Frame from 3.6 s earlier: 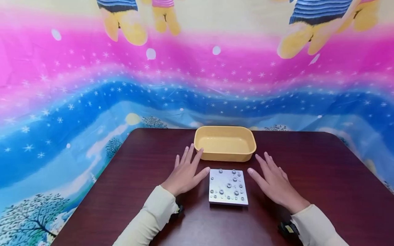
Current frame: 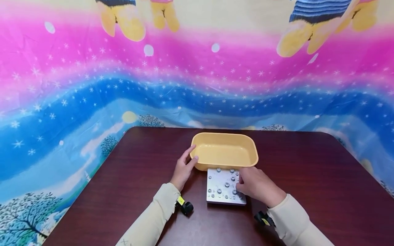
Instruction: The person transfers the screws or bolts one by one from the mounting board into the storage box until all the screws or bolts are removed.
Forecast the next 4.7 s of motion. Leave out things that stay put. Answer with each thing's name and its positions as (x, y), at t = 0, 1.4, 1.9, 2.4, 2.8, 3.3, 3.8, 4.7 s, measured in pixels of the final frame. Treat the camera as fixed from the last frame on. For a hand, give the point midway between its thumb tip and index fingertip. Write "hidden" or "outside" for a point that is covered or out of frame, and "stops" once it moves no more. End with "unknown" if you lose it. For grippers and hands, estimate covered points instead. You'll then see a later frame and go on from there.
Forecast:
small silver screw: hidden (236, 157) (228, 157) (228, 157) (237, 159) stops
right hand: (241, 185) (240, 157) (233, 156) (232, 157) (232, 155) (235, 151) (243, 170) (242, 177)

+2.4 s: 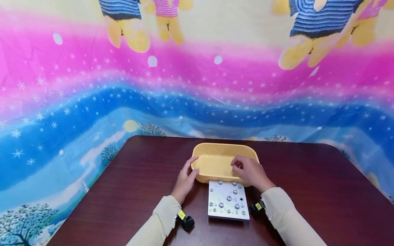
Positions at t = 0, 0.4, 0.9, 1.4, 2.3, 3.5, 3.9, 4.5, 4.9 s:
small silver screw: (233, 169) (243, 172) stops
small silver screw: (239, 187) (239, 187) (239, 187) (239, 187) hidden hidden (239, 173) (237, 166) (234, 164)
right hand: (234, 167) (234, 165) (237, 161) (246, 181) (244, 189) (242, 180) (242, 174) (237, 166) (235, 164)

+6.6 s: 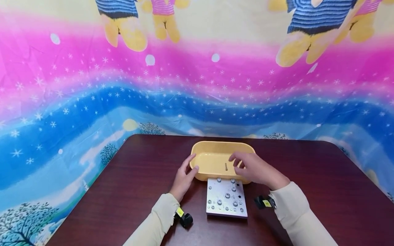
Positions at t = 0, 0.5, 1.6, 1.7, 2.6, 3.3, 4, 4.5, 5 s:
small silver screw: (242, 210) hidden hidden hidden hidden hidden (240, 189) (234, 167) (230, 161)
right hand: (234, 167) (246, 206) (246, 211) (245, 211) (246, 210) (243, 210) (243, 192) (237, 169) (234, 162)

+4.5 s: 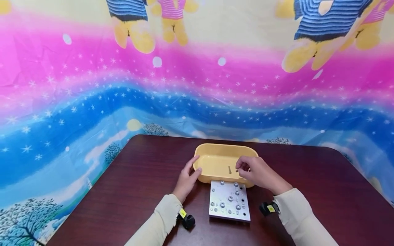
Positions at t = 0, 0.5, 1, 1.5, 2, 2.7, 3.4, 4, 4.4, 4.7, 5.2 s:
right hand: (241, 171) (237, 165) (236, 163) (236, 166) (236, 166) (238, 162) (238, 184) (231, 197) (231, 200) stops

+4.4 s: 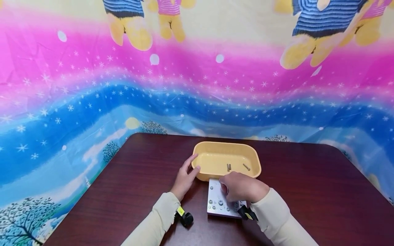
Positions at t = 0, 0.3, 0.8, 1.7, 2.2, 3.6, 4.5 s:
right hand: (229, 198) (230, 199) (230, 199) (229, 198) (230, 196) (232, 172) (237, 163)

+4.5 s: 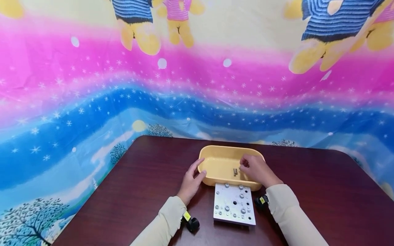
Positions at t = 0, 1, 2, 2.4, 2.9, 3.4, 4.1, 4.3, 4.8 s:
right hand: (244, 167) (244, 170) (244, 171) (243, 170) (243, 164) (238, 177) (238, 214) stops

